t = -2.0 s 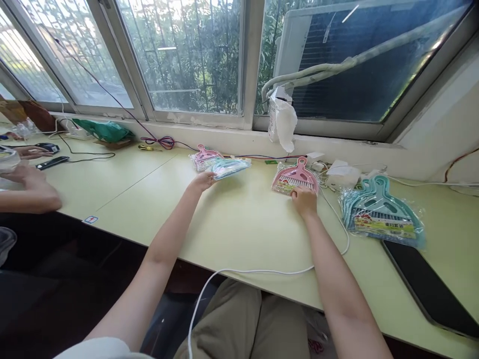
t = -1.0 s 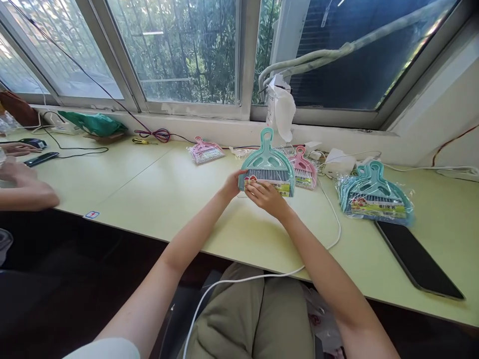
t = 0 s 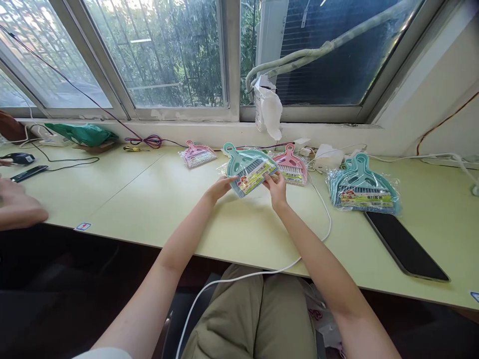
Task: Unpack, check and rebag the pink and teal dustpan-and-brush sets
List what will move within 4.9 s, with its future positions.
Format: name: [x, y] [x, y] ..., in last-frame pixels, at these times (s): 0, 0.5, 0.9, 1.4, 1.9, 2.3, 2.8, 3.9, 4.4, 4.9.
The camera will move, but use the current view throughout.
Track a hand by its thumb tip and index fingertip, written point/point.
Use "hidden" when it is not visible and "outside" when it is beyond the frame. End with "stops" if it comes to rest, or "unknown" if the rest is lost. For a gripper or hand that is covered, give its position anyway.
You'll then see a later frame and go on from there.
teal dustpan: [248, 167] [248, 172] [253, 172] [253, 173] [250, 173] [232, 166] [239, 168] [238, 161] [216, 188] [220, 192]
teal hand brush: [249, 166] [248, 171] [254, 171] [254, 172] [251, 172] [234, 167] [240, 171] [257, 182] [268, 198] [268, 202]
yellow-green label card: [255, 177] [257, 181] [262, 179] [262, 179] [262, 177] [256, 188] [253, 193] stops
clear plastic bag: [245, 166] [242, 170] [197, 164] [189, 160] stops
left hand: [237, 176]/[239, 168] [220, 166]/[226, 167] [186, 166]/[194, 168] [192, 164]/[208, 161] [236, 169]/[241, 175] [217, 161]/[221, 163] [224, 164]/[227, 170] [215, 163]/[223, 167] [211, 174]/[216, 180] [215, 176]/[209, 184]
right hand: [265, 172]/[269, 170] [263, 175]/[268, 169] [269, 174]/[273, 169] [269, 175]/[273, 170] [265, 176]/[268, 172] [259, 180]/[259, 177] [256, 182]/[259, 170] [258, 178]/[260, 176] [262, 184]/[267, 186] [265, 189]/[270, 191]

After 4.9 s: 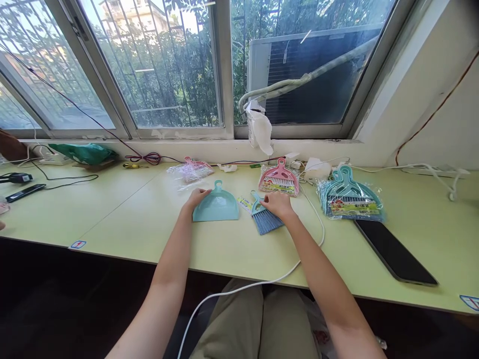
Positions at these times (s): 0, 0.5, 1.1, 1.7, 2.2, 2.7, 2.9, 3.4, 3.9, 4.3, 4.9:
teal hand brush: [264, 214] [264, 214] [264, 214] [263, 215] [265, 217] [262, 213] [257, 213] [252, 216] stops
left hand: [213, 190]/[207, 199] [198, 187]/[202, 181] [199, 189]/[205, 185] [201, 190]/[206, 185] [203, 189]/[207, 186] [204, 189]/[208, 185] [204, 189]/[204, 180] [204, 187]/[206, 182] [205, 189]/[208, 184] stops
right hand: [261, 201]/[265, 203] [265, 194]/[267, 198] [266, 196]/[268, 200] [262, 198]/[266, 201] [260, 206]/[265, 204] [256, 202]/[259, 202] [251, 201]/[255, 201] stops

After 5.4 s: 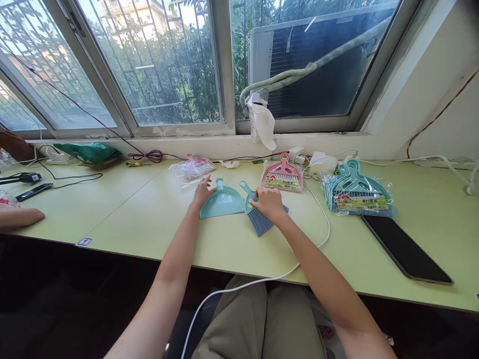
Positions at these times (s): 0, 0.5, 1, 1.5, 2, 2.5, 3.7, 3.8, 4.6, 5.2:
teal dustpan: [222, 201] [225, 186] [259, 203] [255, 203] [257, 209] [254, 208] [235, 179] [235, 180] [242, 182] [246, 183]
teal hand brush: [257, 212] [255, 207] [253, 202] [254, 202] [256, 208] [253, 207] [236, 178] [235, 179] [242, 180] [246, 181]
yellow-green label card: [244, 202] [244, 202] hidden hidden hidden hidden [252, 215] [254, 216] [254, 188] [254, 190]
left hand: [217, 189]/[214, 179] [209, 175]/[210, 176] [254, 190]/[253, 188] [251, 191]/[252, 188] [253, 195]/[253, 199] [251, 195]/[252, 196] [234, 184]/[226, 177] [234, 185]/[226, 177] [242, 188]/[236, 180] [247, 191]/[241, 183]
right hand: [253, 198]/[257, 198] [251, 193]/[255, 193] [253, 189]/[258, 189] [258, 184]/[260, 179] [256, 192]/[258, 191] [253, 188]/[256, 189] [258, 219]/[252, 209] [260, 220]/[254, 210] [257, 191]/[261, 193] [254, 194]/[257, 198]

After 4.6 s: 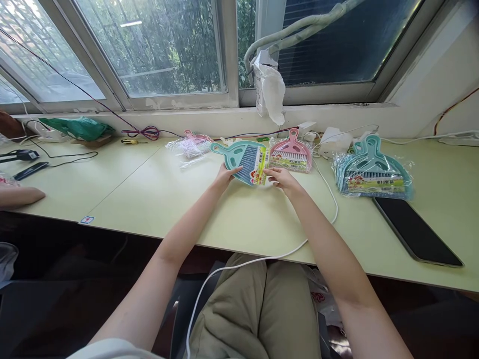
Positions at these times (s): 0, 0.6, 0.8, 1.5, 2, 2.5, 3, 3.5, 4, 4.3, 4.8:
clear plastic bag: [188, 151] [188, 151] [188, 151] [188, 151] [188, 151] [188, 151] [188, 151] [188, 151] [188, 151] [195, 154] [203, 168]
left hand: [244, 167]/[238, 159] [250, 171]/[243, 162] [251, 174]/[243, 161] [252, 176]/[244, 162] [250, 174]/[243, 161] [249, 171]/[242, 160] [249, 170]/[242, 158] [236, 156]/[244, 162] [210, 166]/[206, 159] [209, 167]/[209, 157] [222, 170]/[216, 166]
right hand: [260, 170]/[264, 173] [257, 174]/[260, 178] [258, 174]/[262, 179] [258, 176]/[265, 184] [258, 175]/[264, 180] [260, 172]/[259, 172] stops

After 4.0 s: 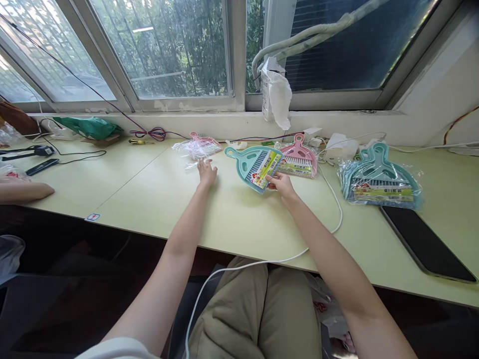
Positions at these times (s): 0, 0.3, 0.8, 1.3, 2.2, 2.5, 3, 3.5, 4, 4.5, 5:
teal dustpan: [255, 166] [254, 168] [252, 170] [251, 171] [255, 172] [258, 170] [257, 168] [263, 159] [265, 164] [264, 168] [258, 170]
teal hand brush: [256, 164] [254, 165] [252, 168] [252, 169] [255, 170] [258, 168] [257, 165] [264, 157] [264, 162] [264, 166] [259, 168]
clear plastic bag: [195, 152] [202, 156] [208, 170] [211, 165] [225, 157] [231, 162] [236, 153] [224, 143] [234, 166] [226, 169] [228, 157]
left hand: [215, 168]/[211, 161] [214, 169]/[214, 159] [226, 172]/[221, 168] [221, 173]/[226, 170] [223, 171]/[233, 161] [229, 173]/[241, 163] [233, 169]/[243, 154] [213, 153]/[197, 155] [235, 167]/[231, 158] [243, 177]/[239, 173] [237, 172]/[237, 158]

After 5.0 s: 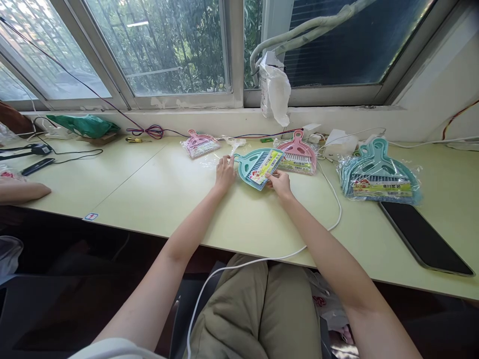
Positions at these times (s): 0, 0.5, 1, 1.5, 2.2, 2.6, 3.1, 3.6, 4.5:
teal dustpan: [257, 168] [262, 160] [263, 155] [268, 156] [266, 154] [266, 153] [268, 157] [270, 154] [264, 160]
teal hand brush: [258, 166] [262, 157] [263, 152] [268, 154] [267, 152] [266, 151] [269, 155] [270, 152] [264, 158]
yellow-green label card: [268, 167] [270, 164] [273, 160] [277, 161] [272, 161] [272, 161] [274, 164] [275, 162] [269, 169]
clear plastic bag: [227, 155] [249, 144] [251, 140] [255, 146] [256, 142] [256, 143] [259, 147] [259, 144] [259, 154]
left hand: [236, 170]/[236, 156] [240, 170]/[253, 161] [227, 152]/[212, 144] [256, 163]/[262, 170] [258, 171]/[257, 168] [259, 172]/[259, 169] [260, 172]/[262, 174] [251, 161]/[259, 165] [259, 171]/[255, 168]
right hand: [264, 173]/[267, 173] [266, 168]/[269, 170] [267, 164]/[270, 168] [272, 166]/[274, 168] [272, 164]/[278, 162] [290, 153]/[291, 150] [276, 162]/[280, 158] [276, 161]/[280, 159] [272, 166]/[276, 164]

